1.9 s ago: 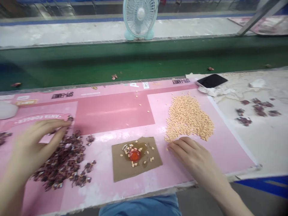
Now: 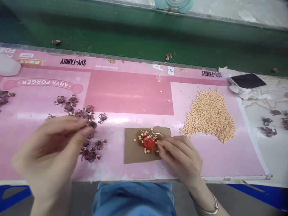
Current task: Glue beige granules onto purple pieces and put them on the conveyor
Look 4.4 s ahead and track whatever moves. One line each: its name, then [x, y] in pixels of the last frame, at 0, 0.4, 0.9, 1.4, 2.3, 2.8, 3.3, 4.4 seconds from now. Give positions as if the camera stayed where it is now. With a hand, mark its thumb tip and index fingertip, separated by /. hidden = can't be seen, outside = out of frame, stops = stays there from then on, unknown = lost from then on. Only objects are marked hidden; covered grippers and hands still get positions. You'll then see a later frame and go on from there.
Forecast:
purple plastic piece: [92, 125] [136, 162] [142, 171] [145, 158] [124, 42] [145, 46] stops
purple plastic piece: [56, 42] [56, 42] [56, 42] [56, 42] [91, 43] [97, 43] hidden [139, 174]
beige granule: [156, 142] [158, 155] [145, 165] hidden hidden hidden hidden hidden
left hand: [89, 128]/[83, 121] [131, 155]/[129, 155] [140, 156]/[136, 158] [145, 150]/[140, 153] [113, 48]/[113, 48] [108, 41]/[98, 40] unknown
right hand: [160, 142]/[158, 144] [163, 150]/[159, 157] [151, 160]/[146, 165] [151, 159]/[146, 157] unknown

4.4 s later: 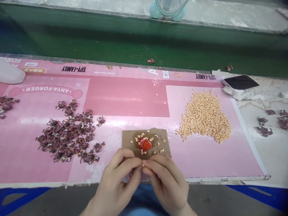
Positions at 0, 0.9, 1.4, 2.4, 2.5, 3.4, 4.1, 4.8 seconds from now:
purple plastic piece: [132, 172] [116, 162] [109, 158] [128, 170] [128, 171] [113, 161] [126, 160] [132, 162]
beige granule: [143, 165] [134, 159] [133, 159] [141, 168] [142, 169] [152, 143] [150, 157] [139, 163]
left hand: [133, 163]/[144, 169] [120, 157]/[127, 158] [110, 159]/[116, 148] [138, 169]/[142, 179] [137, 167]/[142, 176] [116, 160]/[122, 158] [131, 164]/[135, 162] [134, 165]/[140, 161]
right hand: [149, 166]/[142, 164] [167, 155]/[162, 157] [140, 162]/[135, 158] [147, 168]/[141, 170] [147, 166]/[143, 169] [158, 144]/[154, 146] [157, 153]/[152, 158] [146, 168]/[138, 164]

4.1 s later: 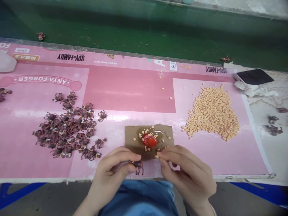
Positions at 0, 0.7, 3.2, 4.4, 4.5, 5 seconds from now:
purple plastic piece: [41, 36] [41, 36] hidden hidden hidden [137, 174]
beige granule: [157, 157] [145, 162] hidden hidden hidden hidden
left hand: [136, 163]/[140, 160] [140, 164]/[146, 160] unknown
right hand: [163, 152]/[159, 157] [152, 167]/[143, 163] [196, 138]/[192, 139] [191, 138]/[184, 141] [191, 140]/[183, 144] [158, 166]/[154, 174]

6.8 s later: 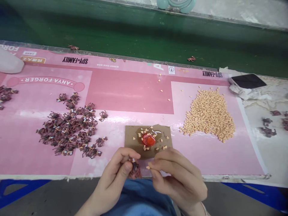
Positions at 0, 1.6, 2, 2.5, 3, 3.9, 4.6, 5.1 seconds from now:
purple plastic piece: [135, 169] [145, 32] [171, 37] stops
purple plastic piece: [73, 47] hidden [107, 46] [100, 81] [88, 140] [135, 168] [131, 158] [133, 161]
beige granule: hidden hidden hidden hidden hidden [145, 161] [157, 141] [157, 142]
left hand: [131, 160]/[136, 160] [125, 47]/[120, 44] [114, 48]/[110, 49] unknown

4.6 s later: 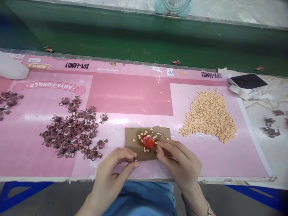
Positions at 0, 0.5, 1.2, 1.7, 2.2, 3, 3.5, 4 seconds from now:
purple plastic piece: [130, 160] [129, 162] hidden hidden [140, 169] [141, 170] [146, 171] [150, 169]
beige granule: [156, 143] [156, 144] [156, 182] [147, 178] [150, 175] [144, 174] [147, 171] hidden
left hand: [133, 160]/[133, 160] [133, 160]/[129, 160] [144, 170]/[142, 176] [136, 165]/[144, 165] [135, 161]/[133, 168] [131, 159]/[128, 164] [138, 167]/[146, 161] [138, 162]/[139, 160]
right hand: [161, 144]/[158, 146] [162, 144]/[158, 147] [159, 173]/[154, 181] [149, 168]/[147, 177] [155, 166]/[151, 173] [150, 172]/[146, 176] [152, 169]/[148, 172] [151, 173]/[145, 165]

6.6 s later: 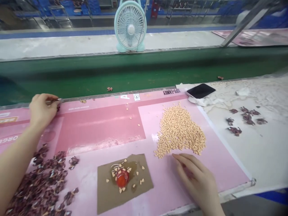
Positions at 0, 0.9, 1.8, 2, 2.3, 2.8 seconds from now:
purple plastic piece: [55, 103] hidden outside outside outside outside
right hand: [179, 161]/[172, 157] [175, 160]/[174, 167] [164, 163]/[162, 166] [162, 163]/[161, 165] [153, 178]/[150, 186] outside

